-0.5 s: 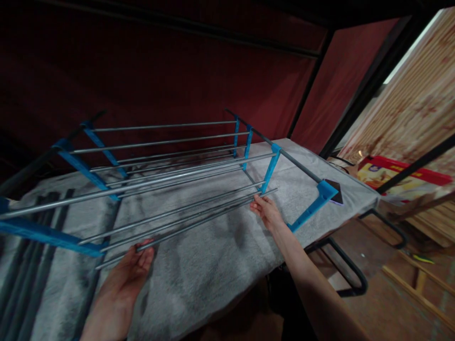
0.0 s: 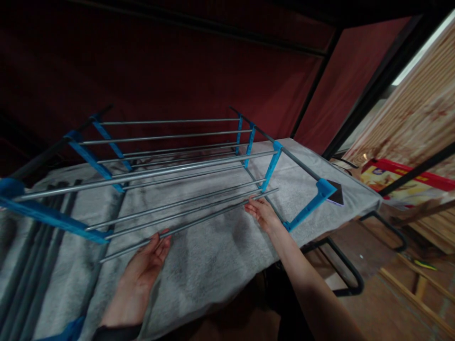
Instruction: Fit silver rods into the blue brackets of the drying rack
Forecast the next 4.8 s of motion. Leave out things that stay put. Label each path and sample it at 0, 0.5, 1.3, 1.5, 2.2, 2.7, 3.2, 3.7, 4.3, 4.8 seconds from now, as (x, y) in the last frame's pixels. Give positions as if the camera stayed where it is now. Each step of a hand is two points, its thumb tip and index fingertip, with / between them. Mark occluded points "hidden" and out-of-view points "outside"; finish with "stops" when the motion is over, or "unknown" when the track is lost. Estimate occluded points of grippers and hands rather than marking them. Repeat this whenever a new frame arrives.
silver metal rod: (198, 222) (198, 222) (213, 217) (214, 220) (212, 225) (207, 228) (193, 233) (192, 230) (179, 238) (124, 241)
left hand: (160, 241)/(159, 236) (159, 238)/(159, 235) (189, 231)/(192, 238) (191, 238)/(196, 226) (188, 243)/(199, 231) (191, 242)/(200, 233) (195, 238)/(199, 233) (188, 237)/(196, 228) (204, 234)/(203, 218) (143, 235)/(144, 221)
right hand: (247, 199)/(253, 200) (259, 196)/(255, 198) (255, 201)/(255, 202) (254, 201)/(254, 203) (259, 203)/(257, 200) (255, 202)/(256, 201) (234, 212)/(235, 214) (240, 204)/(240, 207) (233, 211)/(234, 211) (217, 215)/(214, 226)

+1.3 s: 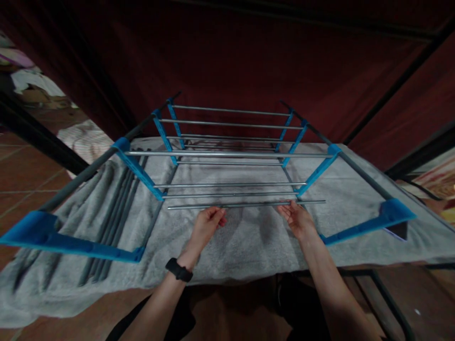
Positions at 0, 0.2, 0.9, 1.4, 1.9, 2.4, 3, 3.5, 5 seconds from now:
silver metal rod: (245, 205) (246, 208) (243, 212) (238, 213) (226, 213) (226, 210) (216, 213) (186, 201) (228, 204)
left hand: (224, 210)/(225, 217) (225, 217)/(230, 208) (221, 220)/(231, 213) (223, 221)/(231, 215) (227, 218)/(230, 214) (222, 215)/(229, 210) (238, 217)/(239, 202) (198, 200)/(200, 189) (215, 208)/(216, 207)
right hand: (290, 201)/(290, 202) (289, 202)/(289, 203) (293, 205)/(293, 201) (290, 202)/(291, 202) (267, 206)/(268, 209) (274, 200)/(274, 203) (266, 204)/(267, 205) (252, 203)/(247, 213) (288, 192)/(289, 199)

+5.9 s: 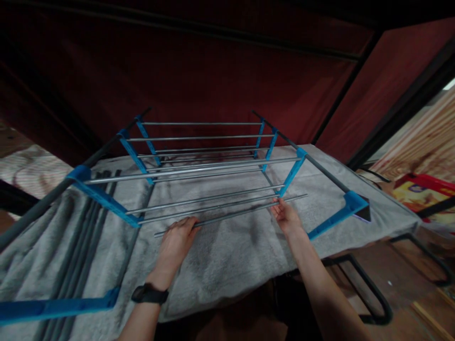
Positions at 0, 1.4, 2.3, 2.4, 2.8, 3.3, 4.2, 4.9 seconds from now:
silver metal rod: (233, 215) (228, 210) (268, 149) (274, 128) (223, 119) (187, 198) (203, 215) (210, 213)
left hand: (196, 227)/(199, 225) (189, 219)/(186, 226) (206, 213)/(208, 221) (208, 213)/(209, 217) (208, 213)/(207, 214) (216, 214)/(213, 213) (208, 211)/(209, 212) (194, 215)/(198, 215)
right hand: (278, 199)/(280, 200) (251, 202)/(248, 201) (214, 207)/(211, 199) (218, 205)/(214, 196) (240, 200)/(235, 192) (246, 208)/(234, 199) (254, 210)/(247, 209) (276, 196)/(283, 190)

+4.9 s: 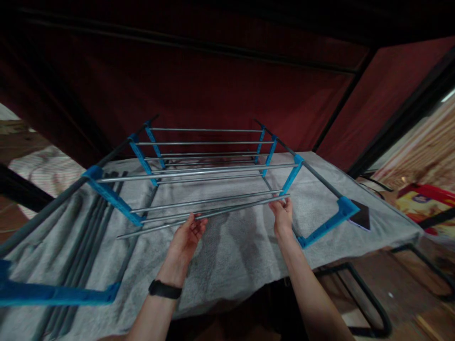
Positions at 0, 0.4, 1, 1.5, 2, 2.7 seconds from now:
silver metal rod: (210, 215) (208, 217) (214, 219) (217, 220) (219, 220) (222, 221)
left hand: (195, 217)/(199, 216) (196, 219)/(199, 218) (203, 222)/(205, 222) (213, 222)/(214, 219) (205, 228)/(213, 223) (206, 231)/(217, 227)
right hand: (275, 201)/(282, 195) (270, 204)/(271, 202) (264, 206)/(265, 206) (267, 205)/(268, 206) stops

